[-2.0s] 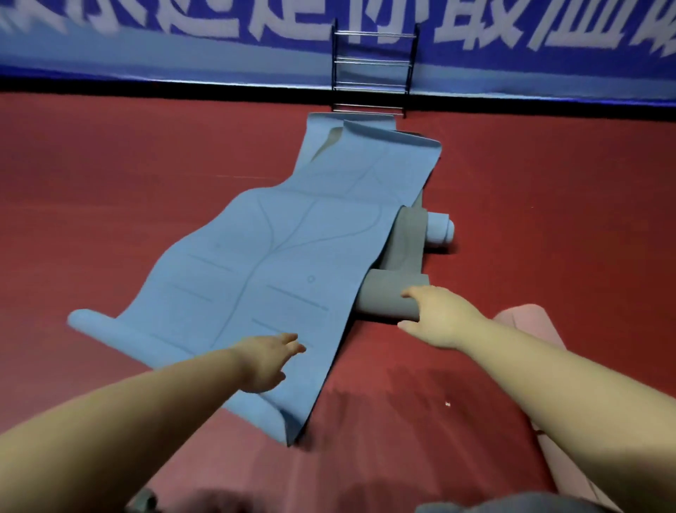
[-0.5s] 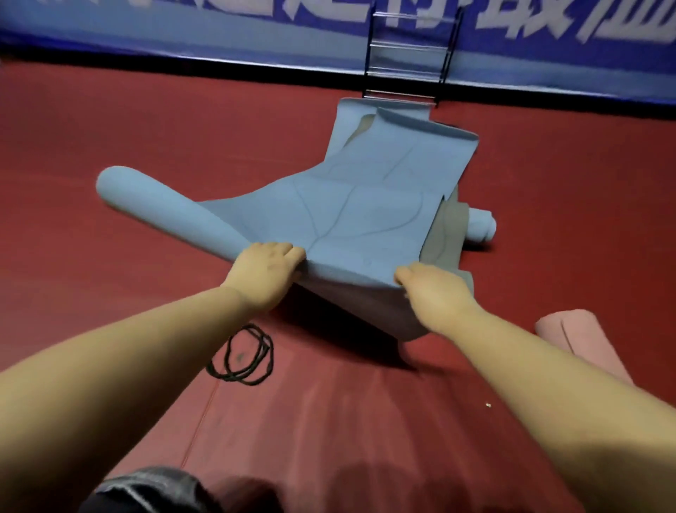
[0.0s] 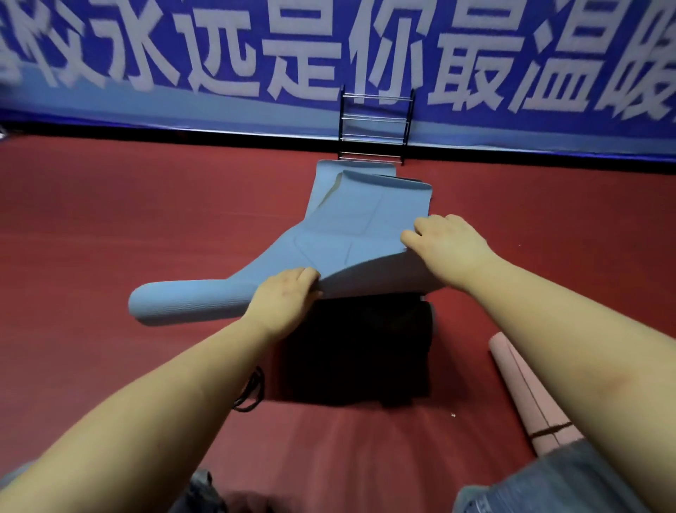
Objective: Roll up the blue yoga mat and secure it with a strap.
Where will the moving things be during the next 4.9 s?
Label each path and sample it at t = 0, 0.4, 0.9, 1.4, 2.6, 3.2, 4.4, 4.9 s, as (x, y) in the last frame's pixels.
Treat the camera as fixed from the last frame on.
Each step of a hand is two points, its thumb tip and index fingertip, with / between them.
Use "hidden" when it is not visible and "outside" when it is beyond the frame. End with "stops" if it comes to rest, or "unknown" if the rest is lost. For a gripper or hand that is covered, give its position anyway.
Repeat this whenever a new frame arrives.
blue yoga mat with alignment lines: (338, 243) (356, 257) (349, 293) (340, 330) (338, 351) (339, 349) (339, 346) (340, 342)
left hand: (319, 290)/(311, 283) (339, 318)/(330, 312) (338, 396)/(334, 386) (325, 446)/(318, 443) (318, 482)/(317, 473) (321, 450)/(315, 447) (317, 437)/(316, 434) (319, 435)/(312, 441)
right hand: (430, 242)/(412, 236) (483, 298)/(472, 288) (372, 414)/(368, 391) (362, 488)/(357, 468) (347, 480)/(350, 483) (352, 483)/(349, 468) (348, 466)/(349, 449) (347, 466)/(350, 449)

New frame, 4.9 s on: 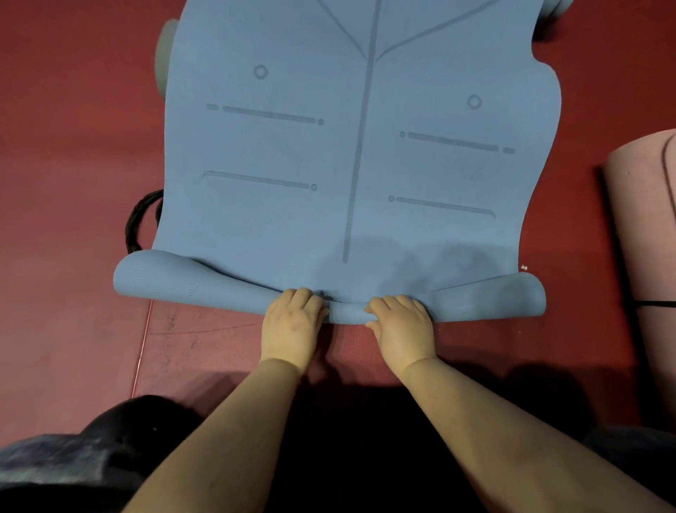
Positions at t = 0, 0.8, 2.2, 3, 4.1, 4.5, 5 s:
blue yoga mat with alignment lines: (357, 159) (358, 148) (360, 131) (362, 121) (364, 100) (363, 98) (365, 88)
left hand: (327, 309)/(316, 315) (322, 292)/(314, 288) (327, 254)/(327, 235) (332, 233)/(327, 216) (332, 210)/(327, 182) (319, 227)/(320, 195) (328, 188)/(331, 158)
right hand: (368, 339)/(373, 324) (368, 295)/(366, 280) (368, 279)/(376, 258) (368, 255)/(375, 234) (372, 232)/(384, 207) (374, 204)/(381, 185) (369, 213)/(383, 187)

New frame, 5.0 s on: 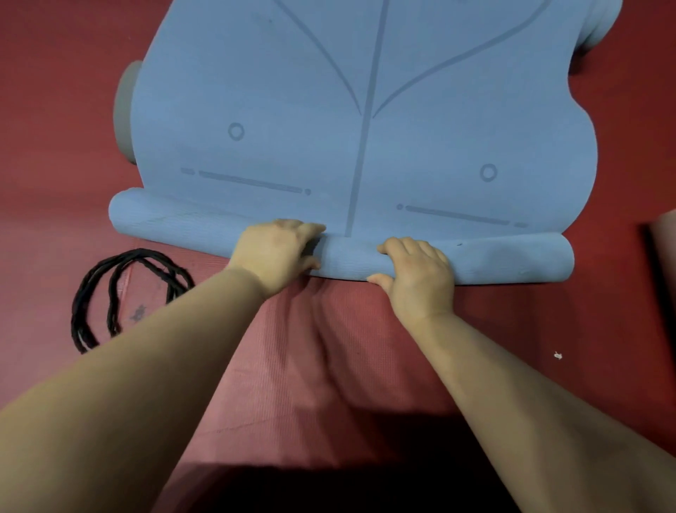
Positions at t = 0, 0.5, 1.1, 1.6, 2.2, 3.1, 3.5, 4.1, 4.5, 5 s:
blue yoga mat with alignment lines: (361, 143) (363, 135) (393, 122) (427, 181) (406, 214) (405, 200) (404, 190) (404, 179) (406, 177) (409, 175)
left hand: (316, 259)/(320, 222) (314, 249)/(318, 229) (327, 345)/(325, 311) (365, 425)/(357, 392) (368, 390)/(365, 351) (365, 351)/(365, 304) (354, 346)/(353, 302) (342, 338)/(350, 290) (363, 308)/(364, 261) (366, 309)/(368, 270)
right hand: (367, 287)/(384, 258) (368, 252)/(381, 227) (404, 348)/(418, 311) (447, 426)/(456, 383) (403, 433)/(411, 391) (402, 375)/(423, 334) (405, 337)/(421, 304) (405, 320)/(422, 286) (417, 326)/(429, 289) (422, 333)/(432, 294)

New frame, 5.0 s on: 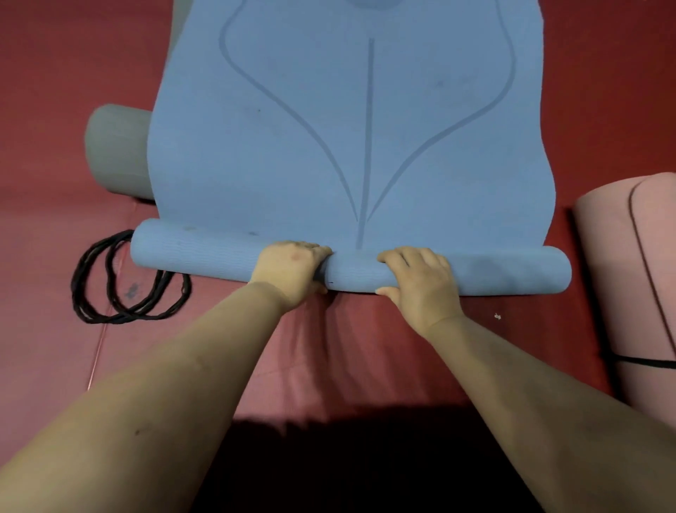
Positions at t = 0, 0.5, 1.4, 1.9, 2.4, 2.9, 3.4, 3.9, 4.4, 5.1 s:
blue yoga mat with alignment lines: (362, 164) (376, 159) (361, 220) (362, 218) (355, 211) (358, 208) (361, 209) (355, 231) (349, 240) (352, 235)
left hand: (331, 277)/(332, 246) (335, 368)/(332, 324) (329, 383)/(336, 341) (320, 397)/(327, 336) (328, 339)/(337, 296) (312, 319)/(326, 290) (319, 317)/(329, 280) (314, 430)/(322, 375) (314, 410)/(304, 372) (304, 391)/(303, 340)
right hand: (380, 298)/(386, 264) (409, 370)/(412, 312) (384, 398)/(384, 357) (367, 384)/(376, 349) (374, 367)/(381, 329) (371, 363)/(385, 321) (373, 345)/(380, 306) (368, 430)/(366, 379) (359, 392)/(365, 346) (359, 375)/(367, 324)

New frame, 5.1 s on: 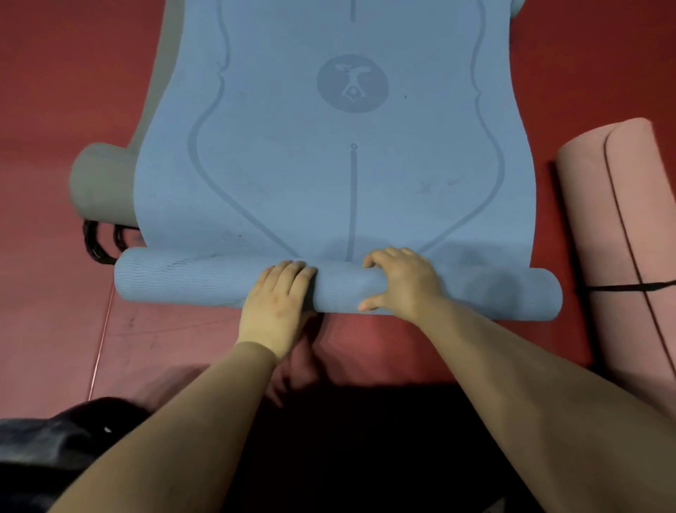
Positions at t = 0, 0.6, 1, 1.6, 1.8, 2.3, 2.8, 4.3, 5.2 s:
blue yoga mat with alignment lines: (349, 175) (348, 149) (347, 141) (348, 112) (347, 107) (346, 94) (344, 77) (346, 49) outside
left hand: (306, 320)/(305, 273) (318, 257)/(311, 225) (318, 254)/(311, 209) (329, 230)/(315, 181) (330, 209)/(317, 178) (326, 184)/(317, 151) (328, 169)/(322, 125) (329, 158)/(321, 97) (335, 18)/outside
right hand: (356, 302)/(363, 259) (362, 276)/(374, 232) (361, 254)/(382, 223) (357, 217)/(377, 197) (348, 232)/(370, 194) (334, 201)/(357, 174) (338, 173)/(360, 147) (349, 148)/(356, 104) (387, 24)/outside

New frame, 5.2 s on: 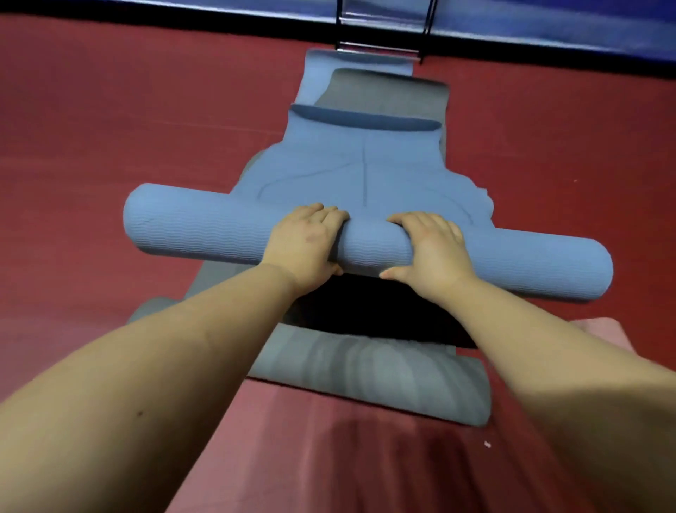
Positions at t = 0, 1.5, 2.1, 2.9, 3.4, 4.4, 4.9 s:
blue yoga mat with alignment lines: (365, 212) (354, 371) (353, 368) (354, 346) (351, 322) (355, 275) (355, 257)
left hand: (342, 266)/(345, 211) outside/(312, 474) outside/(333, 442) (329, 454)/(320, 412) (351, 390)/(338, 364) (345, 325)/(336, 307) (347, 307)/(335, 292)
right hand: (379, 272)/(386, 217) outside/(367, 453) (353, 487)/(373, 445) (356, 433)/(367, 383) (362, 391)/(379, 359) (357, 313)/(366, 294) (351, 300)/(363, 280)

